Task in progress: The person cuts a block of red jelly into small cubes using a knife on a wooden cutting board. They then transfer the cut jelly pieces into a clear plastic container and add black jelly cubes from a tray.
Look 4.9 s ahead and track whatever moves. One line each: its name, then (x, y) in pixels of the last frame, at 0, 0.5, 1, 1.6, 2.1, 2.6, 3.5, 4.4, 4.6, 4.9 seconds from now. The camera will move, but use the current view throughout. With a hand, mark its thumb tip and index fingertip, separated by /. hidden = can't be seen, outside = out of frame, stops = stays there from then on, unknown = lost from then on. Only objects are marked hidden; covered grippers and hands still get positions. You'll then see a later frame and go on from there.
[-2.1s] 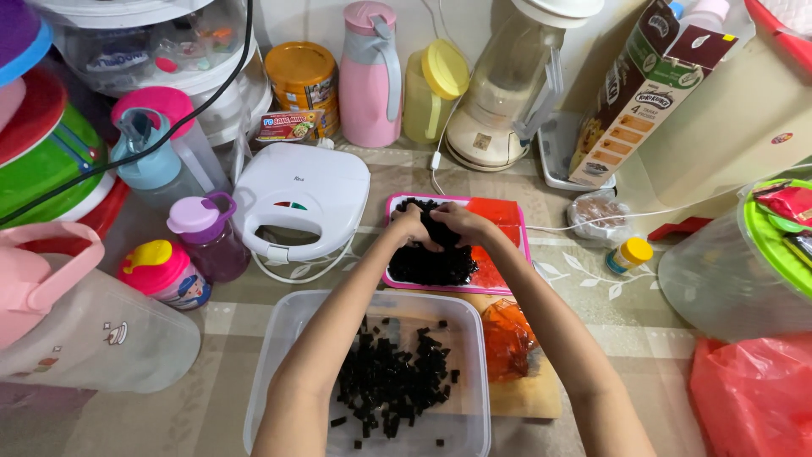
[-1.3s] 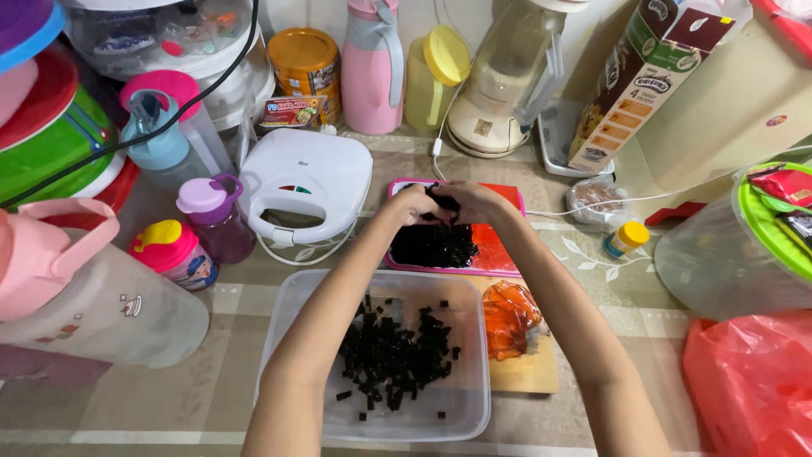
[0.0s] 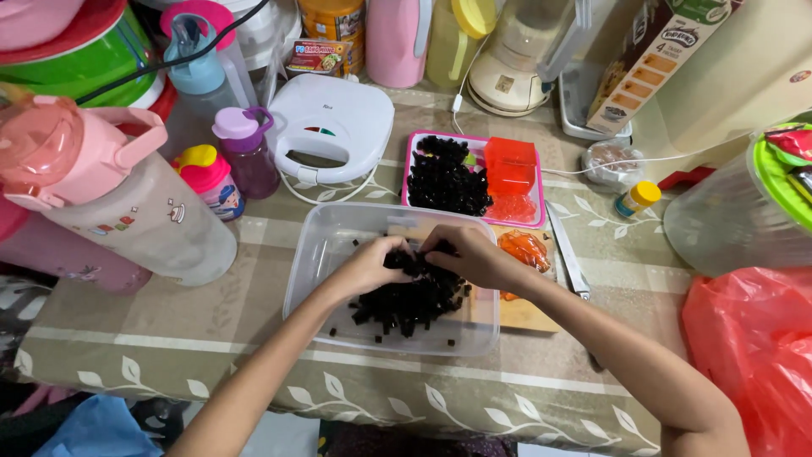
handful of black jelly cubes: hidden hidden hidden hidden hidden hidden (454, 177) (458, 172) (461, 155) (460, 142)
left hand: (419, 279)/(417, 255) (413, 261)/(420, 245) (404, 256)/(404, 238) (426, 217)/(426, 204) (431, 157)/(430, 142) (436, 156)/(439, 153) (454, 170)/(431, 160) (461, 148)/(453, 156) (468, 135)/(462, 140) (466, 125)/(465, 128)
right hand: (424, 256)/(421, 246) (438, 249)/(436, 250) (449, 263)/(443, 255) (458, 204)/(454, 194) (466, 147)/(466, 142) (454, 158)/(445, 160) (457, 182)/(471, 171) (456, 158)/(452, 159) (461, 141)/(458, 144) (464, 126)/(460, 130)

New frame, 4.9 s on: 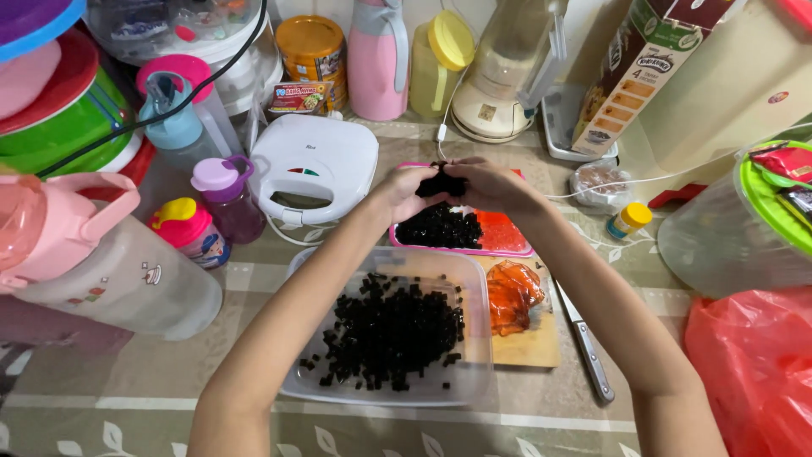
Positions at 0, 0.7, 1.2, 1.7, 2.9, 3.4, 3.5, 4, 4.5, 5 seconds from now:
handful of black jelly cubes: (440, 184) (452, 188) (414, 321) hidden hidden hidden hidden hidden hidden hidden
left hand: (445, 169)/(445, 171) (458, 173)/(457, 174) (414, 328)/(411, 313) (410, 267)/(411, 262) (428, 239)/(410, 199) (429, 239)/(410, 200) (427, 240)/(408, 201) (428, 240)/(408, 203) (420, 238)/(407, 200) (429, 246)/(409, 202)
right hand: (443, 168)/(440, 171) (454, 175)/(451, 179) (421, 316)/(415, 301) (463, 237)/(456, 229) (459, 217)/(461, 208) (462, 219)/(464, 217) (463, 215)/(466, 212) (473, 227)/(469, 221) (451, 210)/(447, 206) (441, 249)/(441, 209)

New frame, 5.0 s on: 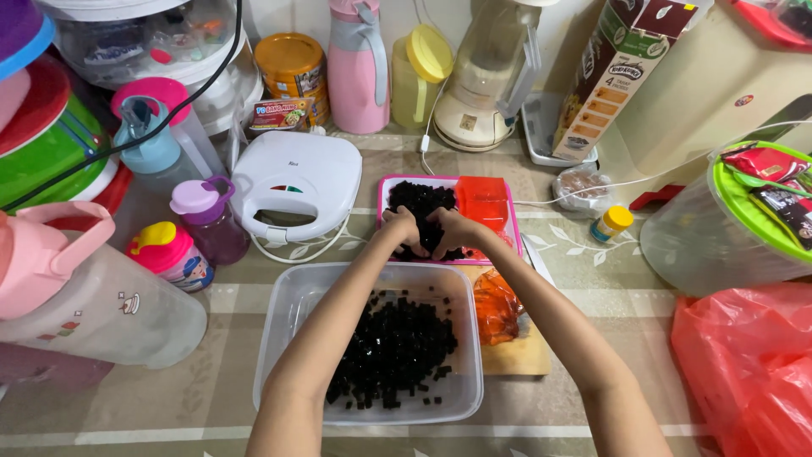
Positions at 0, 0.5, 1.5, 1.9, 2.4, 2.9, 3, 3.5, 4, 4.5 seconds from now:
handful of black jelly cubes: (429, 234) (430, 230) (430, 191) (403, 266) (386, 343) hidden hidden hidden hidden hidden
left hand: (420, 258)/(398, 214) (429, 235)/(424, 218) (426, 175)/(427, 178) (403, 262)/(409, 246) (368, 341)/(378, 318) (367, 334)/(364, 316) (368, 331)/(366, 312) (375, 335)/(372, 315) (374, 268)/(378, 256) (390, 198)/(395, 187)
right hand: (433, 260)/(431, 219) (431, 231)/(422, 216) (428, 179)/(426, 177) (404, 264)/(396, 246) (405, 344)/(390, 336) (432, 250)/(415, 241) (418, 253)/(402, 248) (422, 266)/(407, 253) (408, 194)/(404, 184) (423, 187)/(416, 181)

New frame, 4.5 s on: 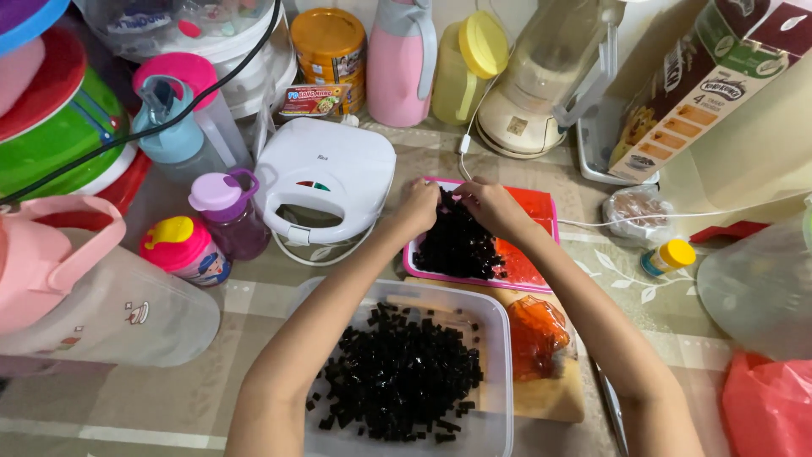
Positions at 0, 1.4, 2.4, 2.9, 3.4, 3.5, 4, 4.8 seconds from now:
handful of black jelly cubes: hidden hidden hidden hidden (458, 223) (458, 224) (454, 223) (463, 202)
left hand: (424, 206)/(431, 195) (395, 241)/(393, 233) (407, 225)/(402, 214) (422, 218)/(425, 197) (454, 214)/(447, 197) (460, 216)/(443, 200) (453, 203)/(433, 203) (470, 187)/(465, 192)
right hand: (463, 200)/(456, 192) (462, 210)/(457, 198) (466, 194)/(464, 192) (472, 200)/(461, 199) (473, 215)/(469, 204) (470, 222)/(469, 209) (457, 219)/(460, 209) (463, 197)/(460, 189)

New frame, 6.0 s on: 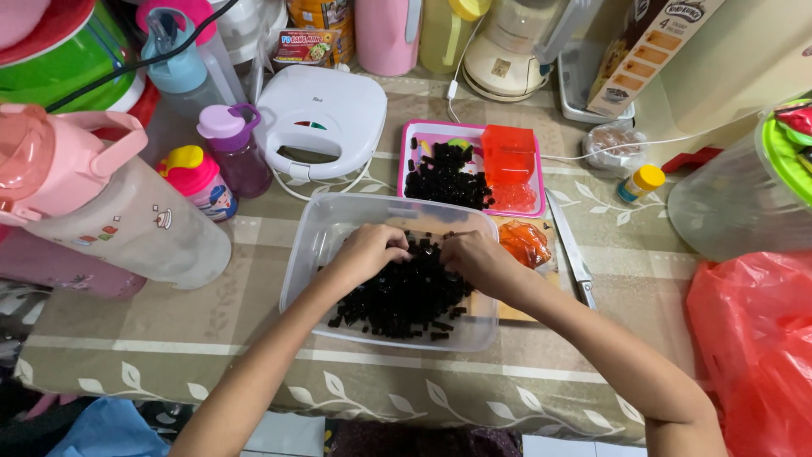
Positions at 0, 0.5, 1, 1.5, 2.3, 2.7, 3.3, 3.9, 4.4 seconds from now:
clear plastic container: (391, 273) (391, 273) (392, 274) (382, 300) (380, 310) stops
left hand: (408, 255)/(409, 253) (397, 272)/(396, 263) (411, 359)/(407, 348) (383, 386)/(397, 384) (390, 396)/(400, 382) (398, 212)/(398, 203) (416, 226)/(418, 214) (405, 213)/(416, 210) (433, 229)/(436, 224)
right hand: (447, 269)/(444, 262) (455, 275)/(444, 264) (442, 280)/(435, 275) (499, 214)/(486, 207) (455, 212)/(440, 203) (430, 214)/(425, 204) (444, 224)/(442, 217) (420, 225)/(418, 223) (475, 225)/(466, 223)

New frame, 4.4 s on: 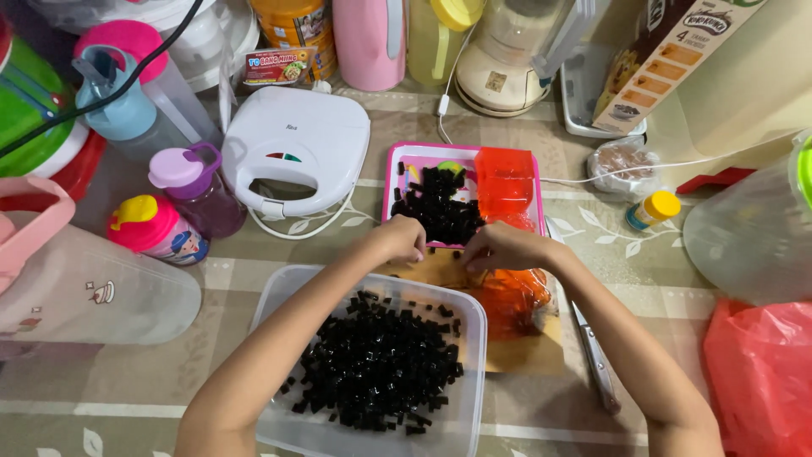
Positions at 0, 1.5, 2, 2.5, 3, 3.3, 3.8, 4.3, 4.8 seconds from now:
handful of black jelly cubes: hidden hidden (439, 198) (437, 200) (438, 201) (437, 197) (436, 185) (449, 175) (443, 176)
left hand: (421, 261)/(425, 255) (418, 235)/(413, 197) (416, 198)/(414, 169) (419, 195)/(418, 174) (429, 234)/(414, 182) (428, 229)/(413, 179) (438, 211)/(433, 187) (458, 186)/(453, 168) (456, 192)/(454, 168)
right hand: (464, 264)/(455, 261) (481, 223)/(475, 213) (460, 185)/(448, 174) (449, 200)/(445, 188) (446, 239)/(442, 186) (443, 231)/(442, 184) (432, 212)/(427, 184) (448, 191)/(437, 168) (441, 213)/(432, 174)

